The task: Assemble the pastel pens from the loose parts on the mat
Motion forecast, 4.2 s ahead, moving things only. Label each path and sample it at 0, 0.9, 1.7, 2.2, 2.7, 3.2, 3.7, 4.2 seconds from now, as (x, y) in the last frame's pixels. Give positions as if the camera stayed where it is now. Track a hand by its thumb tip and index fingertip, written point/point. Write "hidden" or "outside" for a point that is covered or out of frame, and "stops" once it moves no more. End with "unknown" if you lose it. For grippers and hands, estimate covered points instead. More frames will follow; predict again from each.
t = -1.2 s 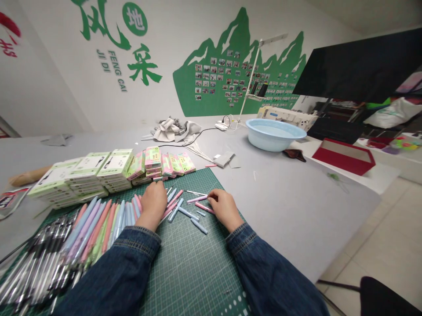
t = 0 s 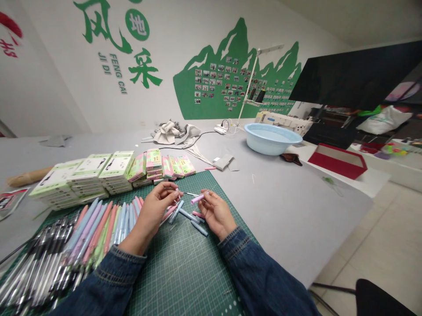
purple pen front barrel: (198, 199) (198, 202) (199, 207) (195, 214) (194, 227) (192, 231) (193, 232) (195, 226)
left hand: (180, 192)/(178, 188) (182, 199)/(180, 196) (174, 219)/(178, 220) (172, 220)/(171, 223) (184, 207)/(182, 206) (175, 200)/(173, 196) (176, 201)/(174, 201) (182, 205)/(183, 203)
right hand: (204, 193)/(205, 192) (201, 197)/(201, 194) (202, 199)/(203, 197) (198, 206)/(197, 204) (185, 209)/(184, 212) (182, 212)/(183, 217) (181, 214)/(183, 218) (185, 209)/(183, 213)

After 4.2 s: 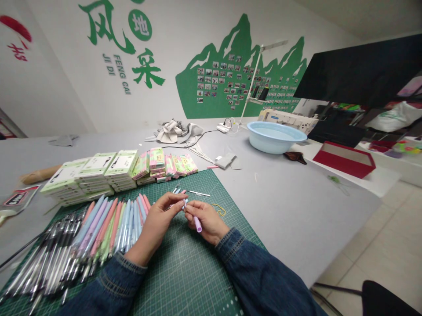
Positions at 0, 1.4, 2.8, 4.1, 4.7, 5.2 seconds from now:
purple pen front barrel: (197, 223) (185, 203) (205, 193) (193, 199) stops
white pen refill: hidden hidden (171, 192) (183, 174) (186, 183) (188, 192)
left hand: (184, 202)/(185, 200) (181, 199)/(181, 196) (164, 200)/(164, 202) (190, 184)/(174, 157) (189, 186)/(184, 168) (188, 187)/(188, 184)
right hand: (187, 206)/(186, 210) (188, 203)/(181, 202) (205, 192)/(203, 190) (194, 204)/(194, 200) (192, 206)/(191, 201) (193, 206)/(190, 201)

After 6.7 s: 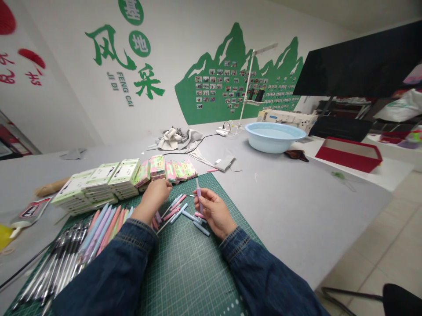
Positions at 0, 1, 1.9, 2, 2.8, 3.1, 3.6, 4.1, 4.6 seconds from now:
purple pen front barrel: (200, 199) (201, 198) (204, 196) (203, 196) (202, 197) (193, 201) (190, 202) stops
white pen refill: (197, 183) (197, 183) (201, 181) (201, 181) (199, 182) (188, 189) stops
left hand: (170, 188)/(172, 190) (181, 190)/(180, 187) (177, 187)/(178, 187) (176, 187)/(178, 187) (181, 182)/(181, 180) (179, 179)/(179, 175) (180, 179)/(181, 176) (186, 186)/(186, 180) (170, 185)/(172, 184)
right hand: (199, 198)/(196, 193) (200, 197)/(197, 192) (203, 195)/(201, 190) (203, 195)/(201, 190) (202, 196)/(199, 191) (193, 204)/(190, 199) (190, 206)/(188, 201) stops

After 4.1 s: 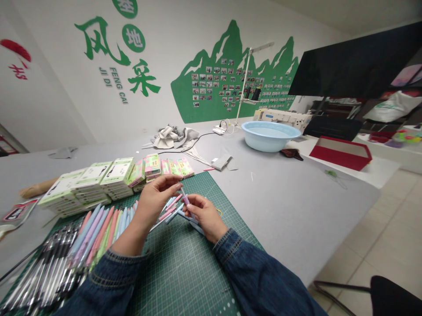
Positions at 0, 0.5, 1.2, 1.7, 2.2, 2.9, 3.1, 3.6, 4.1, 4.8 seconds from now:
purple pen front barrel: (186, 201) (185, 202) (187, 202) (183, 205) (182, 205) (183, 205) (182, 204) (182, 206) (182, 218) (185, 222)
purple pen rear barrel: hidden hidden hidden (161, 178) (163, 177) (175, 189) (174, 189) (173, 193) (173, 195) (174, 198)
left hand: (181, 185)/(182, 179) (165, 184)/(167, 184) (161, 201)/(157, 208) (161, 176)/(160, 176) (162, 175)/(162, 175) (178, 190)/(177, 189) (176, 190)/(176, 189) (178, 195)/(177, 191) (175, 196)/(179, 189) (174, 198)/(178, 192)
right hand: (186, 206)/(184, 201) (186, 206)/(182, 201) (187, 206)/(183, 200) (184, 209)/(180, 203) (183, 209)/(180, 204) (183, 208)/(180, 203) (183, 208)/(179, 204) (180, 212)/(185, 209) (182, 207)/(175, 212) (184, 203)/(174, 213)

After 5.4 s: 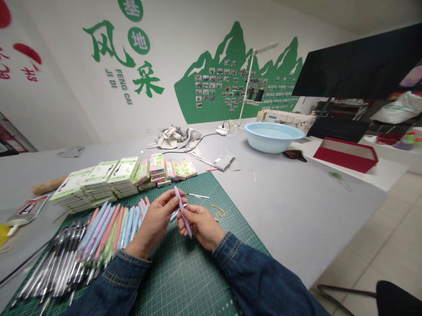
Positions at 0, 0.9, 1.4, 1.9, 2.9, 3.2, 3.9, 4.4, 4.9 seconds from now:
purple pen front barrel: (187, 224) (171, 207) (153, 222) (142, 232) (134, 222) stops
purple pen rear barrel: (179, 197) (162, 197) (126, 194) (134, 198) (150, 206) stops
pink pen front barrel: (212, 169) (212, 169) (212, 169) (212, 169) (206, 166) (198, 187) (196, 196) (209, 192) (205, 194)
left hand: (180, 197)/(183, 193) (163, 193)/(165, 191) (141, 197)/(136, 200) (144, 216)/(147, 212) (174, 218)/(176, 207) (175, 202)/(174, 205) (195, 209)/(195, 209) (169, 204)/(169, 207) (177, 196)/(178, 193)
right hand: (183, 209)/(178, 217) (186, 211)/(179, 203) (195, 200)/(195, 198) (211, 193)/(211, 191) (208, 166)/(207, 168) (197, 185)/(197, 187) (196, 196)/(194, 195) (209, 186)/(206, 190) (207, 188)/(202, 194)

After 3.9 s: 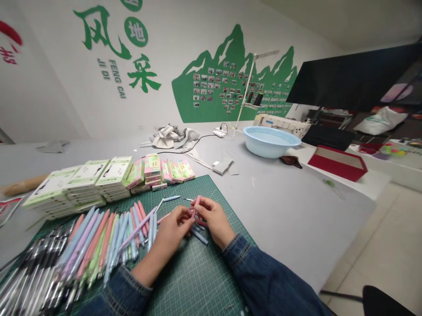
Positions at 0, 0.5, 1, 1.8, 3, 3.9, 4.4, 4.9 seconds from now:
pink pen front barrel: (196, 205) (211, 201) (207, 203) hidden (215, 199) (208, 198) (204, 205) (219, 204)
pink pen rear barrel: (176, 204) (176, 204) (174, 206) (178, 214) (186, 227) stops
white pen refill: hidden hidden hidden hidden hidden (189, 184) (197, 195) (213, 185)
left hand: (195, 219)/(194, 217) (166, 212)/(165, 214) (175, 204)/(176, 199) (181, 214)/(179, 216) (179, 213)/(181, 214) (179, 175)/(177, 175) (198, 191)/(195, 195) (191, 179)/(194, 175)
right hand: (197, 204)/(193, 202) (211, 193)/(206, 197) (209, 196)/(203, 202) (207, 210)/(205, 210) (215, 196)/(215, 193) (208, 203)/(205, 198) (204, 207)/(198, 201) (218, 194)/(211, 192)

